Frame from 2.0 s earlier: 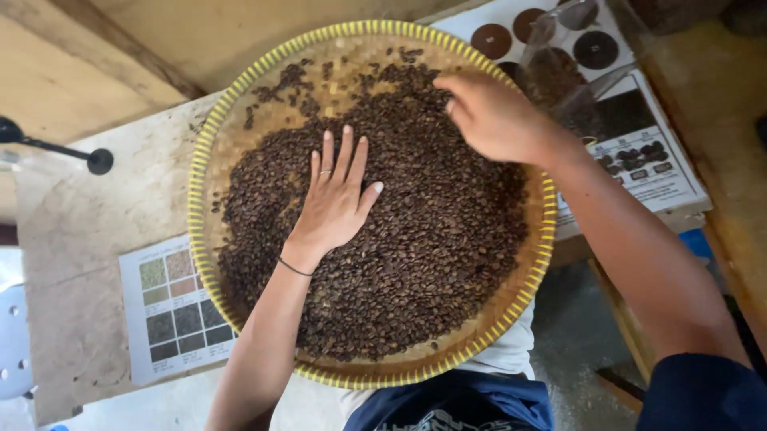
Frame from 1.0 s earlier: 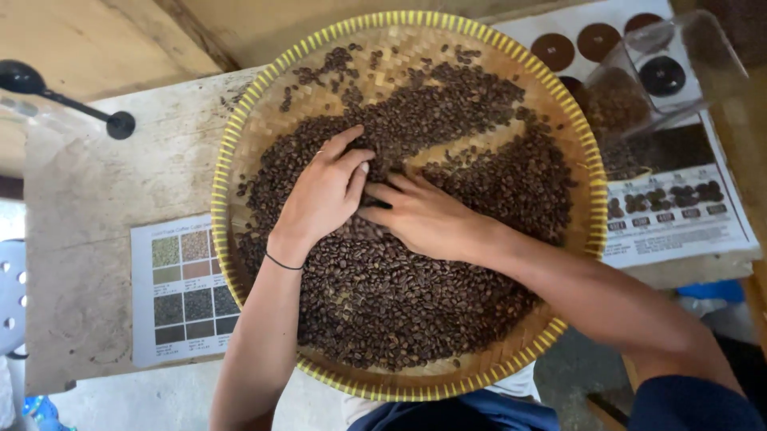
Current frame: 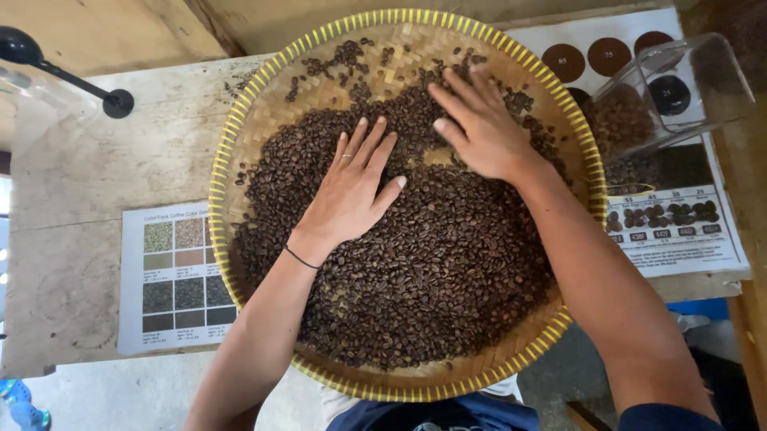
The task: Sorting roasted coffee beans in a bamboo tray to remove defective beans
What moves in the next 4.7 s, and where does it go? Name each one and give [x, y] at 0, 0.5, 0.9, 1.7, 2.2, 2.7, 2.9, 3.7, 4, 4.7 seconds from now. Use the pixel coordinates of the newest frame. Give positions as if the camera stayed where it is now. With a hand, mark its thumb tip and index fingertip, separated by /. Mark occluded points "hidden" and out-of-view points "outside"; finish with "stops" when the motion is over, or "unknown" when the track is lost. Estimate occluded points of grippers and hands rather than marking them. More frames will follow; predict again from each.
handful of roasted coffee beans: hidden hidden hidden [433, 147] [391, 174] [389, 164] [388, 167] [387, 165] [388, 165] [380, 164]
left hand: [405, 180]/[396, 133] [399, 168]/[399, 138] [402, 152]/[405, 123] [368, 128]/[417, 146] [372, 145]/[397, 142] [362, 127]/[407, 125] [367, 131]/[409, 128] [359, 133]/[407, 128] [358, 135]/[408, 128] [353, 133]/[404, 123]
right hand: [437, 124]/[431, 85] [415, 140]/[425, 133] [413, 132]/[424, 157] [452, 101]/[410, 120] [409, 127]/[375, 145] [410, 144]/[395, 145] [399, 164]/[391, 152] [405, 152]/[400, 133] [412, 153]/[407, 129] [404, 164]/[400, 153]

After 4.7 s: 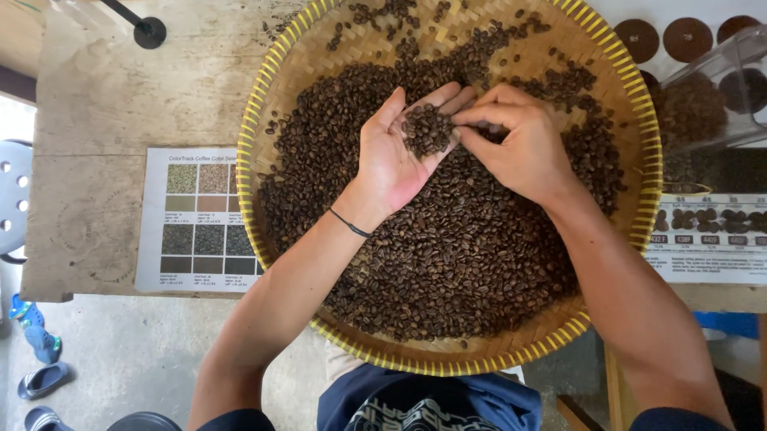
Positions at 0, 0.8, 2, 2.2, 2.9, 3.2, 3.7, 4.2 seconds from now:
handful of roasted coffee beans: [427, 129] [417, 128] [424, 127] [425, 129] [427, 131] [428, 133] [430, 136] [428, 146]
left hand: [403, 92]/[460, 87] [389, 93]/[448, 87] [392, 90]/[450, 79] [394, 91]/[454, 81] [400, 94]/[464, 89] [386, 87]/[462, 84] [384, 81]/[472, 89] [391, 84]/[476, 93]
right hand: [455, 131]/[453, 119] [428, 159]/[415, 148] [483, 112]/[482, 108] [494, 110]/[488, 109] [432, 158]/[424, 148] [428, 168]/[422, 160] [466, 123]/[453, 118] [444, 146]/[438, 139]

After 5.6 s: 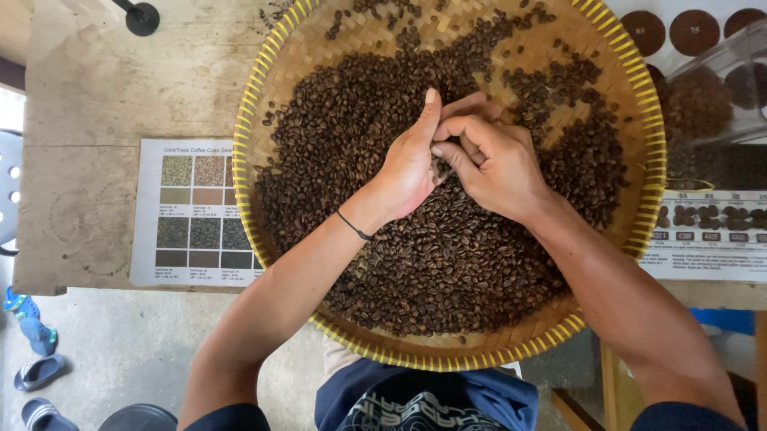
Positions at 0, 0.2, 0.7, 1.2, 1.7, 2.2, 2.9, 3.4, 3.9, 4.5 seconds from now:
handful of roasted coffee beans: [441, 165] [442, 164] [437, 159] [444, 140] [446, 137] hidden hidden hidden hidden hidden
left hand: [441, 88]/[488, 91] [436, 86]/[492, 86] [435, 91]/[483, 89] [420, 77]/[487, 79] [423, 78]/[486, 77] [413, 75]/[463, 71] [432, 105]/[464, 117] [403, 76]/[406, 117] [405, 105]/[420, 110] [415, 154]/[422, 152]
right hand: [438, 144]/[437, 135] [438, 143]/[439, 134] [440, 153]/[440, 142] [462, 125]/[470, 130] [462, 126]/[469, 126] [471, 114]/[480, 113] [461, 121]/[442, 118] [484, 103]/[472, 97] [456, 165]/[449, 162] [489, 113]/[471, 116]

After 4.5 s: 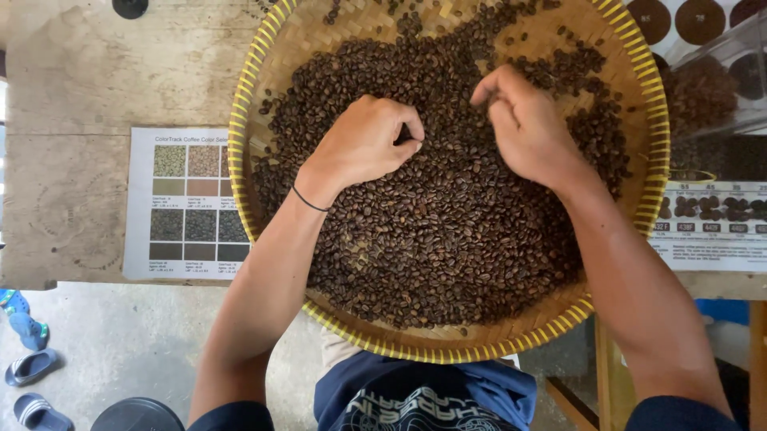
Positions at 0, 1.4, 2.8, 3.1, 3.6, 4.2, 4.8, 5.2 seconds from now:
few defective coffee beans: hidden hidden hidden hidden hidden [410, 132] [442, 138] [454, 118]
left hand: [416, 143]/[423, 141] [399, 86]/[403, 105] [386, 95]/[392, 96] [382, 122]/[389, 119] [384, 128]/[384, 130] [414, 114]/[414, 113] [431, 90]/[463, 108] [445, 96]/[479, 78]
right hand: [493, 100]/[474, 103] [512, 90]/[499, 93] [480, 77]/[464, 97] [464, 87]/[461, 115] [447, 97]/[459, 132] [497, 63]/[482, 77] [535, 58]/[487, 72] [516, 55]/[464, 54]

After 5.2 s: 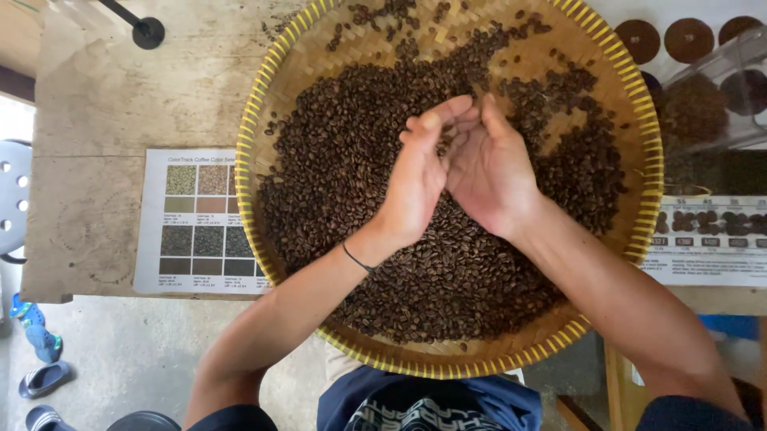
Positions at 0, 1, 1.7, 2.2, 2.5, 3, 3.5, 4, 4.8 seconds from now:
left hand: [435, 122]/[470, 103] [490, 171]/[494, 123] [493, 178]/[488, 123] [487, 184]/[487, 128] [469, 181]/[479, 137] [437, 145]/[451, 128] [429, 135]/[438, 122] [417, 126]/[431, 111] [437, 132]/[450, 130]
right hand: [503, 83]/[456, 81] [550, 87]/[543, 158] outside [747, 103]/[713, 90] [520, 206]/[549, 156] [466, 211]/[440, 175] [533, 109]/[522, 99] [523, 123]/[523, 118] [507, 121]/[502, 111]

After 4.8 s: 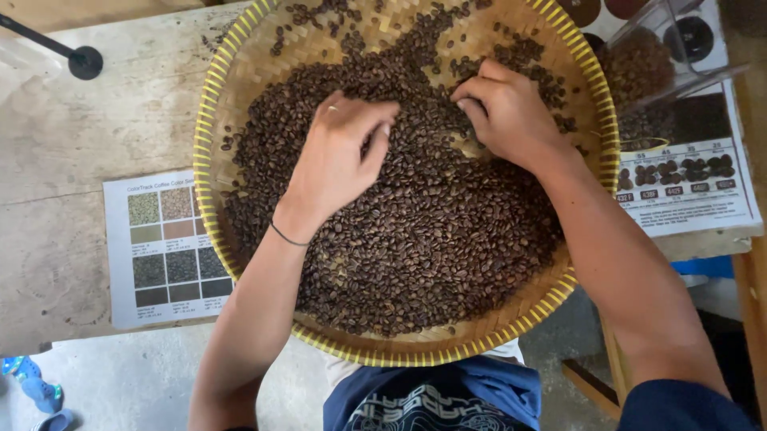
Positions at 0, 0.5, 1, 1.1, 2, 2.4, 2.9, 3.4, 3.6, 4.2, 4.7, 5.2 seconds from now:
left hand: [386, 124]/[400, 119] [450, 175]/[458, 161] [442, 162]/[439, 159] [432, 153]/[428, 150] [386, 122]/[386, 145] [376, 107]/[380, 123] [324, 78]/[314, 115] [286, 70]/[306, 95] [280, 71]/[300, 97] [333, 89]/[349, 105] [303, 75]/[321, 90] [323, 79]/[339, 97]
right hand: [459, 102]/[454, 93] [466, 107]/[461, 106] [469, 122]/[466, 116] [468, 138]/[465, 130] [461, 111]/[450, 112] [458, 114]/[453, 102] [437, 129]/[432, 127] [326, 228]/[307, 225] [345, 173]/[327, 159] [424, 79]/[420, 66] [459, 51]/[455, 37] [421, 77]/[407, 68]

